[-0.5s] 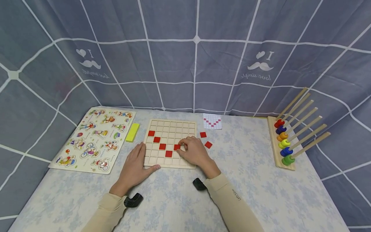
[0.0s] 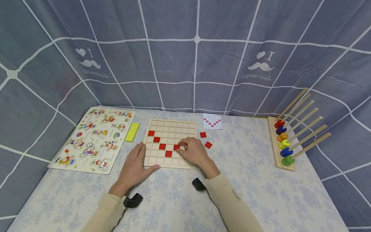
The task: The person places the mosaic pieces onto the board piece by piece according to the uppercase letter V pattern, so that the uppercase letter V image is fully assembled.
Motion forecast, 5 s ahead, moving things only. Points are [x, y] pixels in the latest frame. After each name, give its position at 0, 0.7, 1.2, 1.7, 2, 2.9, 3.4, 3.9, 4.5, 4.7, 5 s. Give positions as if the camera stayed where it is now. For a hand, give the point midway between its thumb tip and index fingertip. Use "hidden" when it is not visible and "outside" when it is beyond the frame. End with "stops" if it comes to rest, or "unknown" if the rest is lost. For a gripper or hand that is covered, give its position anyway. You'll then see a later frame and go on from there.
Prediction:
red square mosaic tile: [208, 145] [208, 145] [208, 145] [208, 144] [208, 144] [209, 142] [204, 141] [194, 139] [185, 140] stops
right hand: [175, 148] [189, 142] [208, 147] [208, 147] [207, 147] [208, 145] [203, 143] [194, 141] [185, 141] stops

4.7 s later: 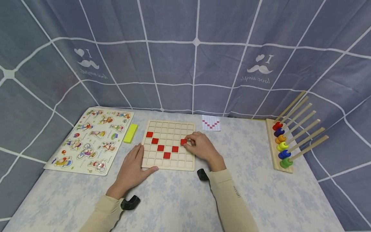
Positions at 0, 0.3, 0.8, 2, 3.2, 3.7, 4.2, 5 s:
red square mosaic tile: [201, 136] [201, 136] [201, 136] [201, 136] [202, 137] [202, 137] [196, 135] [190, 137]
right hand: [183, 143] [182, 143] [182, 143] [200, 137] [201, 138] [201, 138] [194, 136] [189, 138]

